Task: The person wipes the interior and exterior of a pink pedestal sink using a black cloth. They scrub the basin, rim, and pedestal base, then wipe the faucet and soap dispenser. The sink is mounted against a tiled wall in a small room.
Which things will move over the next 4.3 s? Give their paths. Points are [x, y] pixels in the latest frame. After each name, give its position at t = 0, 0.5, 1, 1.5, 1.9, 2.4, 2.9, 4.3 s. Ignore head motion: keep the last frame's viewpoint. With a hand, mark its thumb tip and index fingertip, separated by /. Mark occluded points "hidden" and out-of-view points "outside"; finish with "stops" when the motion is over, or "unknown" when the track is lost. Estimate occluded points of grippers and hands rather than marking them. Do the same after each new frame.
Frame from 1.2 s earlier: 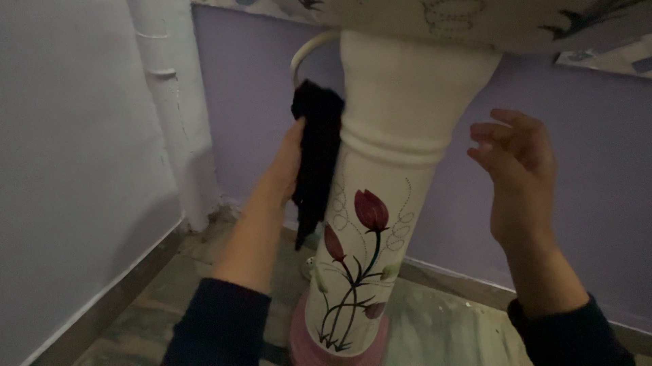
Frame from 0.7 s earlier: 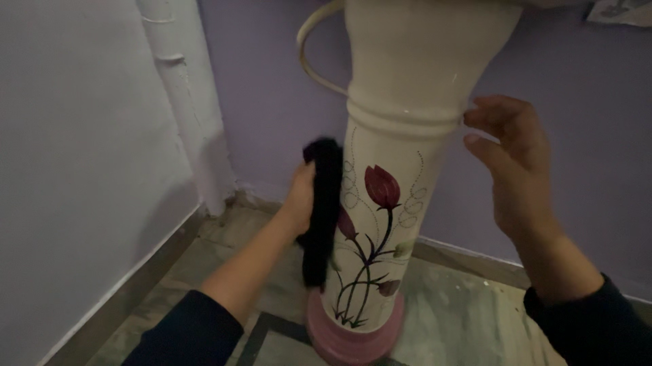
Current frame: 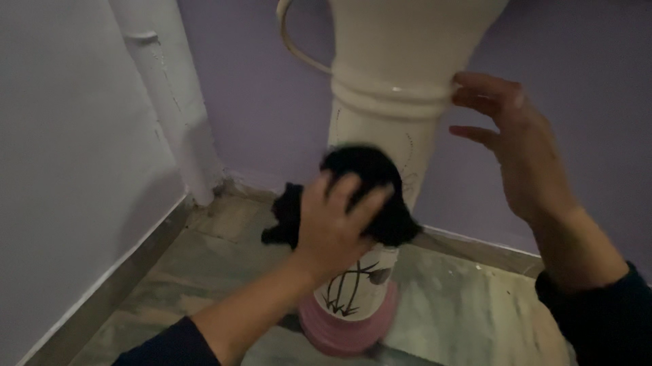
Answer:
black cloth: [354, 198] [397, 186] [362, 218] [408, 173] [371, 238] [413, 299] [490, 196] [388, 304]
left hand: [381, 231]/[388, 195] [424, 158]/[467, 133] [422, 226]/[437, 212] [470, 146]/[490, 124] [444, 228]/[441, 216] [430, 299]/[465, 262] [509, 171]/[524, 113] [369, 336]/[382, 313]
right hand: [515, 100]/[463, 84] [563, 91]/[506, 77] [582, 90]/[535, 82] [576, 108]/[551, 95] [471, 185]/[444, 188] [473, 205]/[430, 218] [448, 243]/[423, 221] [395, 301]/[389, 285]

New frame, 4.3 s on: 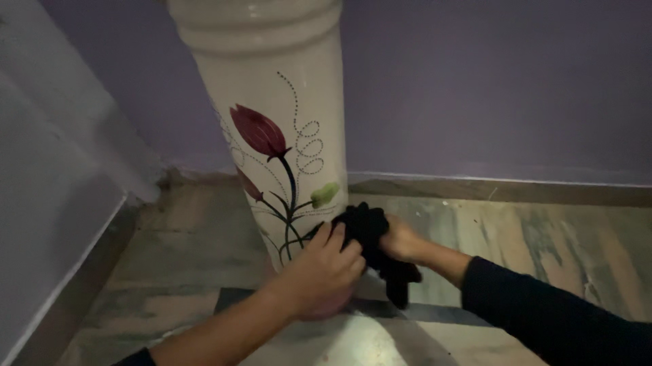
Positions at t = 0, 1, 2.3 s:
black cloth: [371, 244] [346, 217] [317, 235]
left hand: [345, 281]/[354, 257] [336, 247]/[331, 239] [288, 261]/[297, 251]
right hand: [384, 238]/[376, 225] [361, 228]/[358, 198] [350, 238]/[322, 224]

